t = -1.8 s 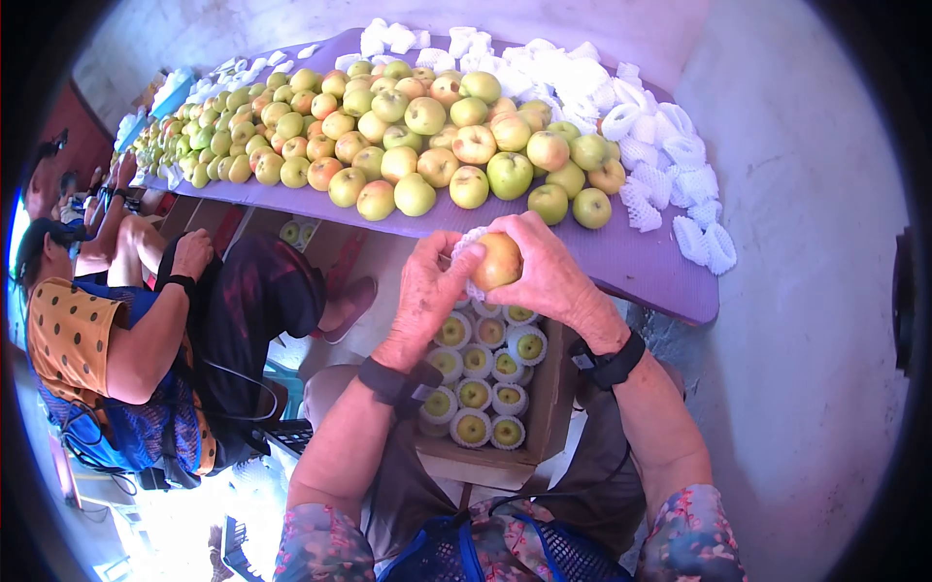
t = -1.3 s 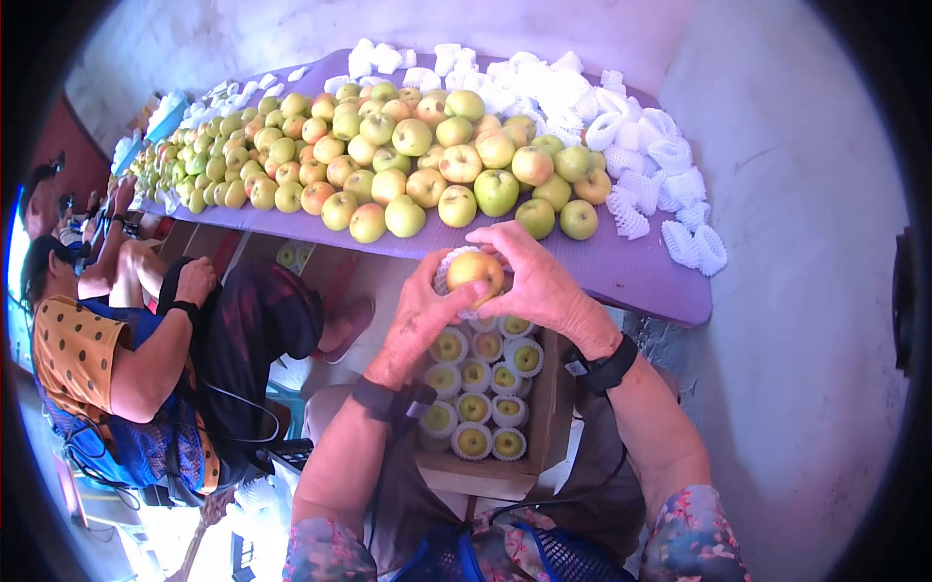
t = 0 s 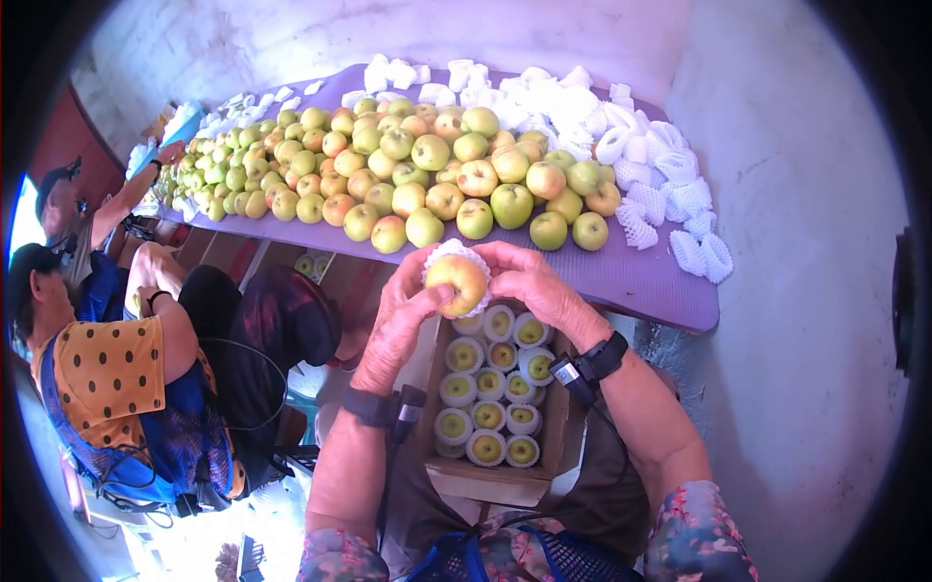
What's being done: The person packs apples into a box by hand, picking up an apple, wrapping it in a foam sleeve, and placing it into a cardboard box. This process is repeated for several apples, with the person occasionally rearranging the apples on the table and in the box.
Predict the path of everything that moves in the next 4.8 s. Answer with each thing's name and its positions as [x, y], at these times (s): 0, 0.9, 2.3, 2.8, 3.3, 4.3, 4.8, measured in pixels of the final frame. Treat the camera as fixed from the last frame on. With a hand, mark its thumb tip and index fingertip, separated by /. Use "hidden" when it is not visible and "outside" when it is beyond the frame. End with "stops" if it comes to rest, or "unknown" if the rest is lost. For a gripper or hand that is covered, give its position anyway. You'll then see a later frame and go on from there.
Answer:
red-yellow apple: [456, 284] [459, 280] [481, 278] [459, 281] [462, 279] [475, 293] [471, 288]
white foam sleeve: [457, 278] [464, 278] [482, 278] [458, 281] [462, 279] [473, 287] [465, 281]
left hand: [447, 288]/[443, 248] [462, 290]/[441, 257] [453, 281]/[440, 260] [451, 277]/[450, 259] [458, 274]/[453, 258] [480, 295]/[463, 271] [480, 291]/[459, 267]
right hand: [488, 281]/[466, 258] [496, 285]/[486, 260] [477, 291]/[487, 241] [480, 293]/[477, 253] [490, 286]/[487, 269] [482, 327]/[480, 253] [467, 322]/[474, 250]

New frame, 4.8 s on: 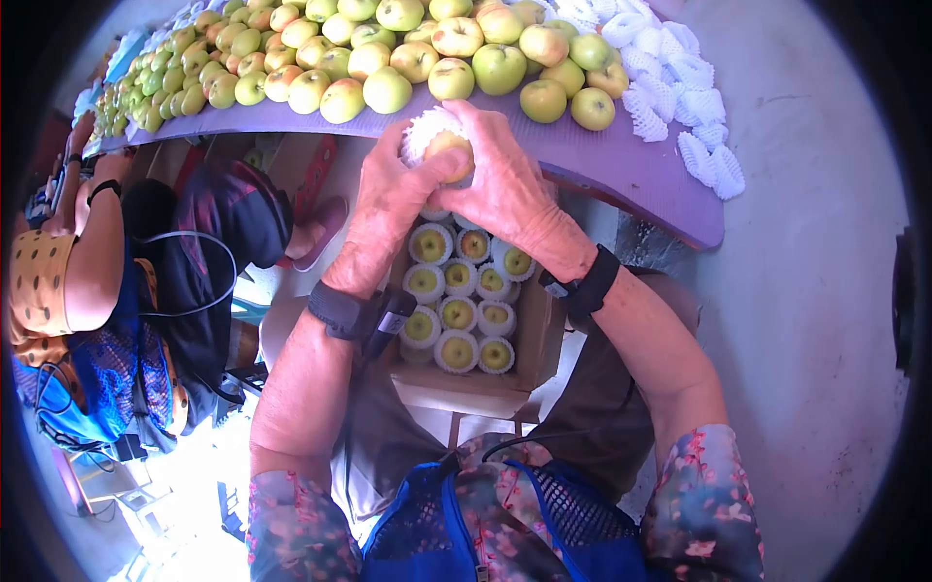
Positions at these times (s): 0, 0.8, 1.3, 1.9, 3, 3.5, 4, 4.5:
red-yellow apple: [446, 153] [396, 187] [384, 268] [469, 274] [476, 257] stops
white foam sleeve: [438, 144] [395, 187] [383, 270] [469, 274] [476, 257] stops
left hand: [459, 155]/[430, 129] [389, 188]/[386, 157] [377, 277]/[364, 253] [475, 270]/[450, 272] [478, 247]/[462, 254] [477, 248]/[465, 253] [478, 257]/[452, 256] [479, 266]/[454, 247]
right hand: [439, 197]/[453, 103] [434, 247]/[476, 201] [434, 378]/[435, 355] [496, 344]/[494, 329] [497, 322]/[493, 312] [501, 314]/[499, 301] [500, 316]/[497, 305] [495, 318]/[491, 308]

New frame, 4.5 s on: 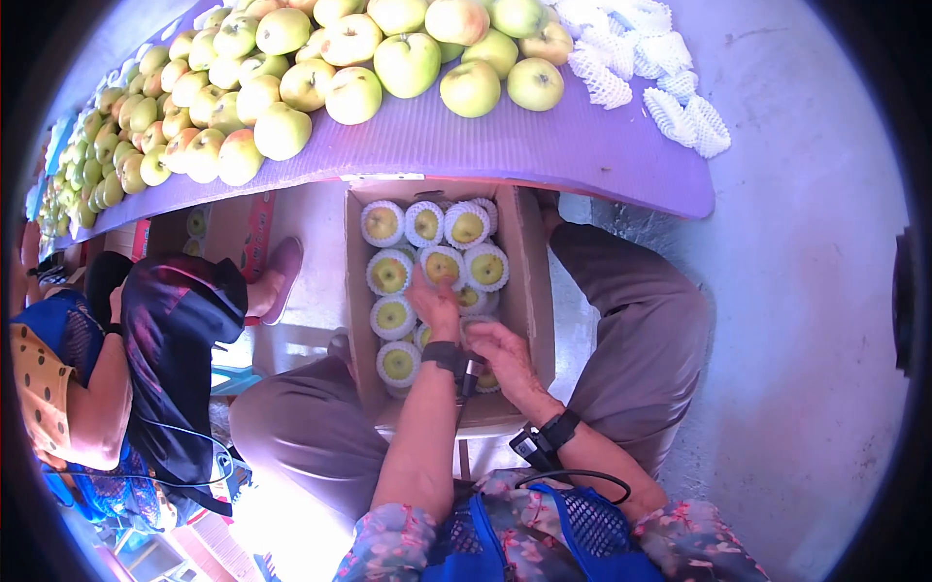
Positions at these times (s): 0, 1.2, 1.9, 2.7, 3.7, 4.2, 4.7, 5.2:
yellow-green apple: [534, 84] [534, 84] [534, 79] [466, 267] [457, 254] [421, 222] [386, 197] [403, 200]
white foam sleeve: [600, 81] [600, 81] [600, 81] [600, 81] [568, 134] [459, 161] [400, 127] [416, 124]
left hand: [447, 280]/[416, 266] [341, 179]/[346, 154] [394, 218]/[405, 203] [474, 258]/[488, 234] [452, 253]/[480, 216] [388, 220]/[414, 175] [385, 222]/[367, 151] [420, 242]/[393, 156]
right hand: [474, 342]/[468, 330] [467, 357]/[459, 336] [517, 112]/[521, 53] [549, 183]/[557, 119] [594, 164]/[596, 146] [499, 225]/[495, 180] [430, 181]/[416, 114] [452, 191]/[432, 160]

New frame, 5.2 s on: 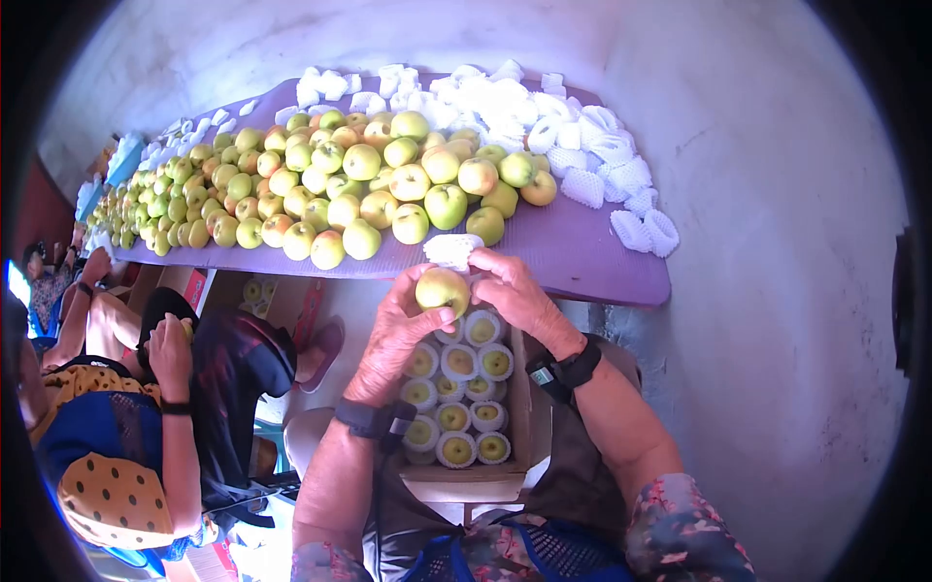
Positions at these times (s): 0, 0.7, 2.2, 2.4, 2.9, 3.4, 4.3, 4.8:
yellow-green apple: [443, 294] [442, 292] [430, 291] [428, 290] [430, 295] [426, 305] [442, 302] [443, 309]
white foam sleeve: [453, 252] [445, 242] [425, 250] [422, 249] [416, 256] [413, 273] [427, 285] [434, 298]
left hand: [453, 311]/[440, 268] [452, 312]/[441, 261] [422, 286]/[423, 271] [405, 287]/[409, 272] [407, 294]/[397, 269] [407, 285]/[396, 282] [414, 286]/[407, 284] [419, 291]/[416, 290]
right hand: [470, 291]/[460, 273] [452, 284]/[439, 256] [428, 313]/[426, 261] [433, 300]/[429, 261] [451, 293]/[418, 266] [443, 305]/[416, 277] [451, 324]/[442, 271] [443, 328]/[439, 284]

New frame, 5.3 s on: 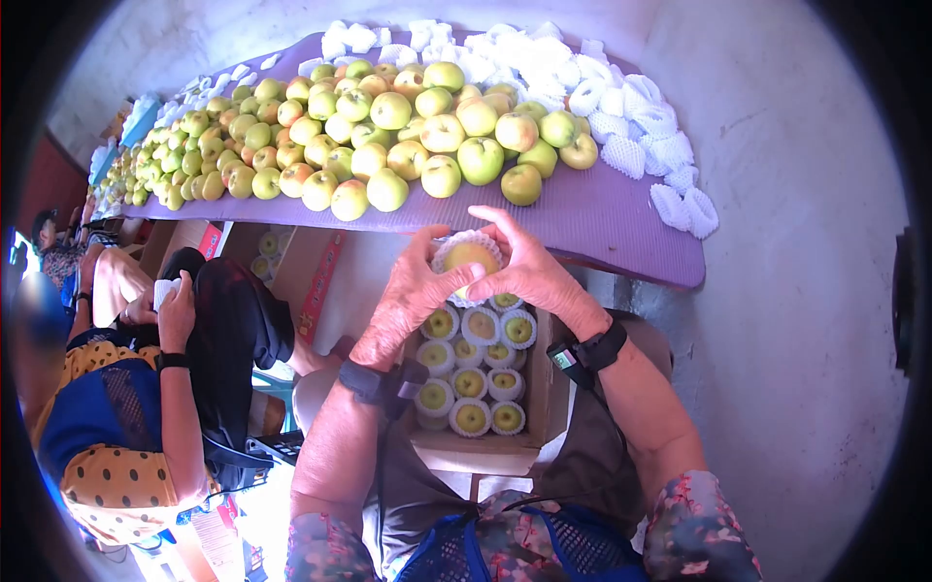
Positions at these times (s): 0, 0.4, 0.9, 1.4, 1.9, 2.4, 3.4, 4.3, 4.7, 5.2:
yellow-green apple: [469, 266] [453, 244] [455, 260] [466, 252] [470, 249] [472, 255] [461, 239] [462, 241] [472, 246] [467, 247]
white foam sleeve: [467, 265] [453, 243] [455, 258] [466, 249] [471, 248] [472, 255] [461, 239] [462, 241] stops
left hand: [478, 264]/[450, 238] [451, 236]/[447, 222] [460, 252]/[441, 231] [456, 238]/[449, 225] [438, 240]/[440, 229] [431, 246]/[434, 227] [458, 239]/[454, 222] [454, 243]/[455, 220] [460, 246]/[465, 227] [450, 241]/[465, 232]
right hand: [468, 296]/[472, 212] [488, 253]/[487, 208] [485, 248]/[480, 237] [469, 268]/[482, 219] [476, 259]/[478, 217] [473, 269]/[475, 217] [476, 265]/[480, 214] [501, 256]/[494, 216] [475, 295]/[487, 194] [463, 278]/[471, 213]

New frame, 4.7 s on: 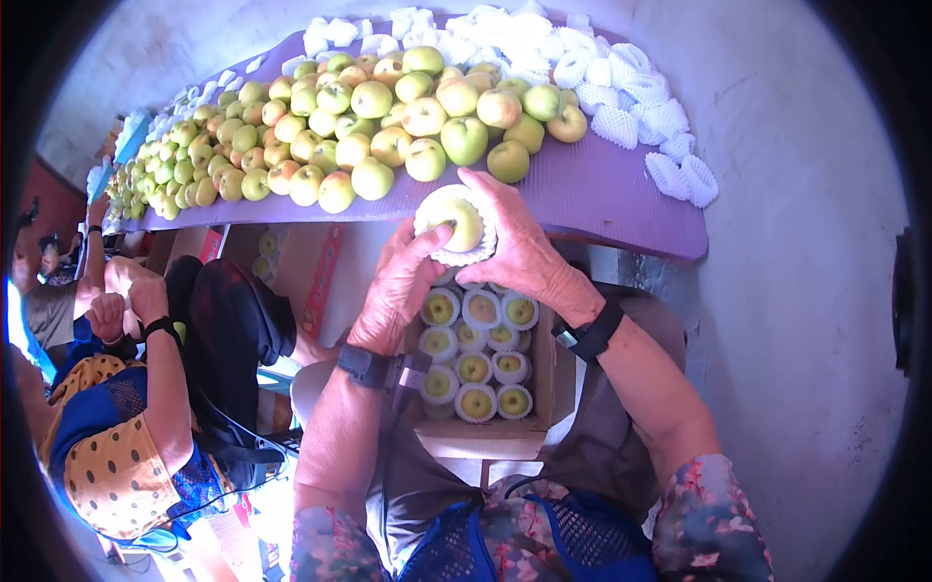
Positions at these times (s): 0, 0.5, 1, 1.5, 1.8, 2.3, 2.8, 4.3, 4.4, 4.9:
yellow-green apple: [454, 226] [449, 227] [447, 234] [458, 256] [467, 263] [465, 269] [461, 326] [470, 342] stops
white foam sleeve: [456, 226] [449, 226] [448, 233] [456, 256] [467, 263] [465, 269] [461, 326] [470, 342] stops
left hand: [441, 226]/[448, 207] [430, 222]/[449, 212] [439, 229]/[445, 215] [461, 260]/[455, 235] [468, 268]/[462, 237] [467, 279]/[459, 242] [449, 273]/[420, 230] [474, 296]/[465, 258] [475, 295]/[467, 260] [454, 335]/[450, 332]
right hand: [462, 276]/[464, 171] [447, 259]/[448, 191] [443, 267]/[447, 190] [469, 257]/[461, 226] [479, 260]/[467, 237] [479, 271]/[470, 246] [470, 325]/[463, 312] [473, 339]/[470, 330] stops

